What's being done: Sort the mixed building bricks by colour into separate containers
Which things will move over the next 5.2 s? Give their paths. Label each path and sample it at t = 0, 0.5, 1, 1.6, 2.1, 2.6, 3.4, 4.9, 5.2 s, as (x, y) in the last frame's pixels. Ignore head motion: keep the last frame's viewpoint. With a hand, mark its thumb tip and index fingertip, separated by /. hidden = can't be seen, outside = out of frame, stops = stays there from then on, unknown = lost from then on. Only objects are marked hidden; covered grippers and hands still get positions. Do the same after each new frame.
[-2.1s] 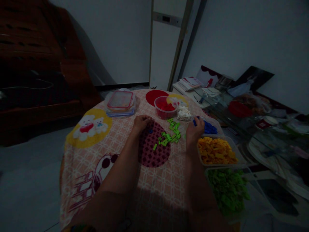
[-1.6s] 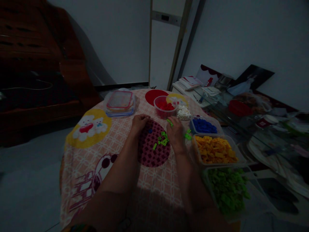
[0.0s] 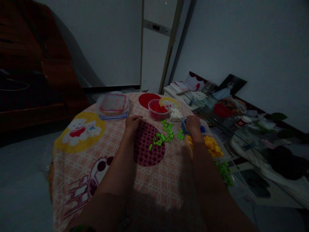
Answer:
clear tub of green bricks: (222, 175) (222, 175) (222, 175) (222, 175) (222, 175) (222, 175) (238, 196) (201, 179) (200, 179)
left hand: (142, 118)/(143, 117) (142, 119)/(142, 118) (143, 119)/(143, 119) (143, 119)/(143, 119) (142, 120)/(143, 119) (141, 124)/(143, 122) (159, 142)/(160, 137) stops
right hand: (188, 122)/(185, 119) (196, 127)/(193, 123) (205, 122)/(202, 120) (198, 125)/(192, 122) (198, 132)/(193, 129) (190, 153)/(185, 150) (203, 181)/(198, 171) (224, 172)/(219, 164) (222, 169)/(216, 162)

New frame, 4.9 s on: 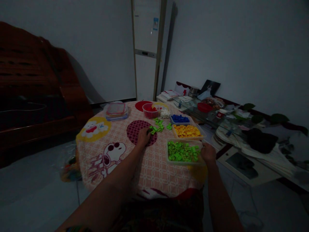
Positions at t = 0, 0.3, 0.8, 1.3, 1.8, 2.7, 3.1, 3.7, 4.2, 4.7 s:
left hand: (150, 133)/(152, 129) (150, 133)/(152, 130) (150, 134)/(152, 130) (150, 134)/(151, 130) (150, 132)/(151, 131) (161, 132)/(163, 129) (157, 125)/(158, 120) (162, 123)/(162, 121) (164, 123)/(166, 122) (169, 129)/(167, 130)
right hand: (204, 148)/(201, 144) (201, 146)/(198, 142) (194, 139)/(190, 136) (190, 137)/(187, 135) stops

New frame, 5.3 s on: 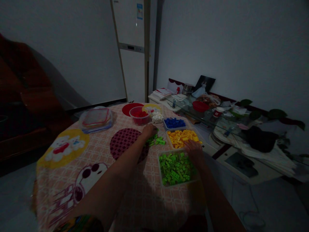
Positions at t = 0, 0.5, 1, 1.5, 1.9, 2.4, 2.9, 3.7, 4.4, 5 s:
handful of green bricks: (160, 140) (160, 140) (163, 142) (168, 141) hidden hidden hidden hidden hidden hidden
left hand: (155, 131)/(156, 130) (152, 140)/(155, 139) (162, 146)/(164, 142) (167, 145)/(169, 141) (167, 143)/(169, 141) (165, 136)/(163, 132) (162, 141)/(161, 143) (152, 145)/(154, 139) (168, 156)/(172, 149) (150, 152)/(151, 147)

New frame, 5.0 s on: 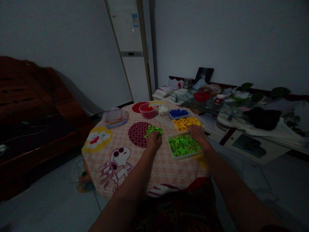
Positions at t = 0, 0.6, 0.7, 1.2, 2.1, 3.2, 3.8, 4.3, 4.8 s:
left hand: (160, 137)/(160, 134) (158, 136)/(159, 135) (159, 134)/(161, 133) (160, 135)/(163, 131) (161, 135)/(163, 134) (163, 135)/(162, 128) (160, 134)/(161, 131) (163, 134)/(164, 131) (166, 136)/(168, 132)

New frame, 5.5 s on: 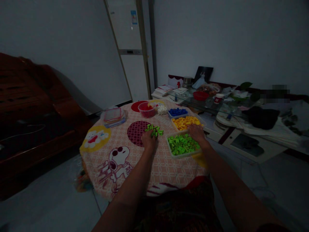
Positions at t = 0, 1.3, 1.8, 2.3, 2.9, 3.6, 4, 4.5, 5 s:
left hand: (153, 136)/(154, 131) (156, 135)/(156, 130) (153, 135)/(155, 133) (171, 136)/(173, 132) (151, 134)/(148, 131) (149, 135)/(149, 129) (169, 138)/(170, 131) (168, 139)/(169, 134) (168, 139)/(169, 134)
right hand: (189, 128)/(187, 127) (189, 128)/(187, 126) (189, 128)/(187, 127) (189, 128)/(187, 127) (189, 128)/(188, 127) (189, 128)/(187, 127) (189, 128)/(187, 127) (175, 136)/(172, 134) (184, 141)/(180, 139)

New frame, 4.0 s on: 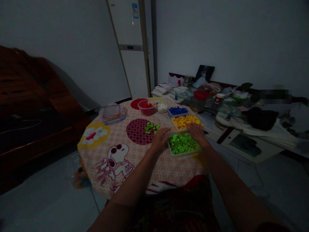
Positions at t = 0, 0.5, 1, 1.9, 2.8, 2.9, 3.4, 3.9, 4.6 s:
left hand: (169, 136)/(170, 130) (168, 138)/(169, 132) (168, 138)/(169, 132) (155, 133)/(158, 131) (160, 134)/(162, 131) (166, 135)/(168, 132) (159, 134)/(162, 130) (158, 137)/(159, 132) (166, 136)/(168, 132)
right hand: (189, 127)/(187, 126) (175, 134)/(172, 132) (183, 140)/(180, 138) (185, 133)/(180, 131) stops

